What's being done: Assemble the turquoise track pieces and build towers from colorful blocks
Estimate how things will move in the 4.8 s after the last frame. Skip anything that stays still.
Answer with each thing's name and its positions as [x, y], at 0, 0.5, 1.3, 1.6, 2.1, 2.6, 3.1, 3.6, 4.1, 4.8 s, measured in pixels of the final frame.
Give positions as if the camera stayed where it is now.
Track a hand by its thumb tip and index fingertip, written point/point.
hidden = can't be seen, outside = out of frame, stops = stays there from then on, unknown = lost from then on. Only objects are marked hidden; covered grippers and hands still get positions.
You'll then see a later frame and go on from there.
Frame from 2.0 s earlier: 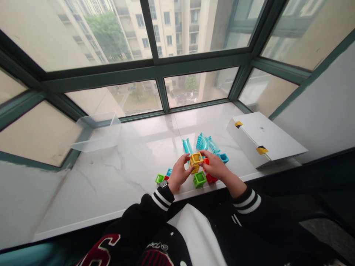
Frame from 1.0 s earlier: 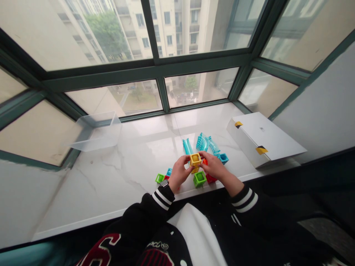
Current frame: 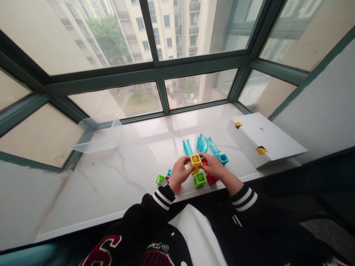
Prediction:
green cube block: [160, 180] [160, 180] [160, 180] [160, 181] [163, 182] [159, 187] [153, 182] [163, 179] [171, 183] [178, 181]
left hand: [195, 167]/[193, 161] [173, 168]/[170, 158] [159, 182]/[158, 175] [162, 184]/[161, 174] [163, 186]/[170, 176] [160, 188]/[165, 178] [157, 183]/[153, 169] [162, 181]/[159, 170] [169, 185]/[167, 174] [178, 190]/[171, 172]
right hand: [199, 166]/[196, 158] [200, 166]/[196, 157] [201, 165]/[196, 156] [208, 164]/[200, 151] [202, 173]/[194, 172] [193, 182]/[183, 182] [192, 184]/[183, 186] [187, 189]/[179, 191] [177, 193]/[175, 179] [183, 188]/[180, 174]

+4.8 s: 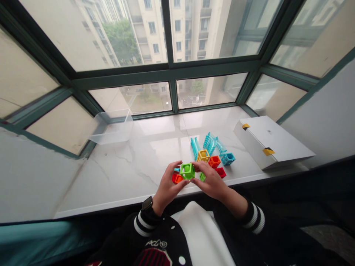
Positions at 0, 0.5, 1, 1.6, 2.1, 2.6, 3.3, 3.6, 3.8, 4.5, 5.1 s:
green cube block: [187, 171] [199, 171] [218, 168] [210, 170] stops
left hand: [188, 179]/[182, 163] [197, 180]/[194, 166] [208, 182]/[204, 168] [207, 179]/[205, 170] [206, 179]/[205, 170] [206, 179]/[205, 171] [206, 178]/[203, 168] [178, 173]/[177, 166] [175, 180]/[174, 171] [182, 182]/[180, 170] [176, 183]/[174, 171]
right hand: [192, 178]/[190, 165] [201, 179]/[199, 165] [220, 174]/[220, 162] [214, 175]/[211, 163] [212, 175]/[208, 164] [211, 175]/[208, 165] [211, 175]/[208, 164] [212, 176]/[208, 164] [212, 175]/[208, 164] [212, 177]/[210, 161] [190, 185]/[184, 175]

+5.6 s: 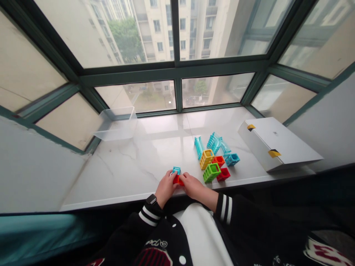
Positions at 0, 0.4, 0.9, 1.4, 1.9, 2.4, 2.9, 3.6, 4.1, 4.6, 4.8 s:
orange cube block: [181, 181] [184, 173] [199, 160] [196, 161] [208, 167] [232, 155] [229, 157] [222, 157] [220, 158] stops
left hand: [175, 183]/[179, 173] [177, 183]/[179, 172] [188, 174]/[185, 161] [198, 172]/[192, 158] [204, 177]/[204, 162] [189, 178]/[190, 162] [178, 181]/[180, 170] stops
right hand: [183, 186]/[179, 180] [187, 180]/[182, 169] [207, 166]/[199, 155] [205, 171]/[209, 151] [204, 175]/[205, 155] [227, 162]/[231, 147] [226, 162]/[229, 152] [220, 162]/[221, 152] [217, 163]/[219, 151] stops

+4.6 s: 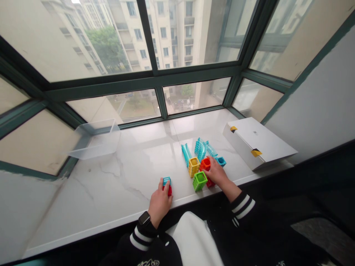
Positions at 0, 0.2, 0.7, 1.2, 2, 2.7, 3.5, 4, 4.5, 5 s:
blue cube block: [166, 180] [166, 180] [166, 180] [166, 180] [175, 185] [184, 179] [181, 181] [181, 180] [179, 181] [184, 181]
red cube block: [169, 191] [169, 191] [169, 191] [165, 188] [162, 194] [165, 186] stops
left hand: [169, 195]/[168, 182] [170, 194]/[169, 182] [170, 190]/[169, 182] [167, 187]/[163, 177] [166, 196]/[167, 182] [166, 188]/[167, 178] [180, 190]/[177, 178] [175, 184]/[180, 179] [173, 184]/[173, 177] [180, 187]/[178, 181]
right hand: [204, 169]/[206, 156] [205, 168]/[207, 155] [205, 168]/[208, 153] [218, 168]/[216, 153] [175, 194]/[167, 179] [185, 186]/[183, 174] [183, 187]/[179, 173] [185, 187]/[179, 175] [181, 191]/[179, 173] [183, 189]/[180, 171]

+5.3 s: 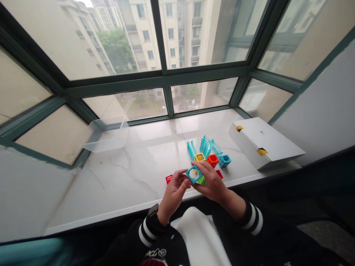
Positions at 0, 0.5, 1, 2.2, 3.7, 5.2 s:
blue cube block: [194, 174] [232, 156] [232, 156] [227, 156] stops
red cube block: [169, 179] [169, 179] [169, 179] [169, 179] [174, 173] [182, 175]
left hand: [188, 179]/[188, 173] [183, 176]/[181, 171] [183, 176]/[182, 173] [172, 173]/[172, 171] [172, 180]/[166, 169] [184, 183]/[179, 177]
right hand: [192, 181]/[191, 162] [226, 162]/[233, 149] [228, 159]/[233, 150] [223, 161]/[228, 151] [198, 171]/[192, 162] [185, 183]/[181, 166]

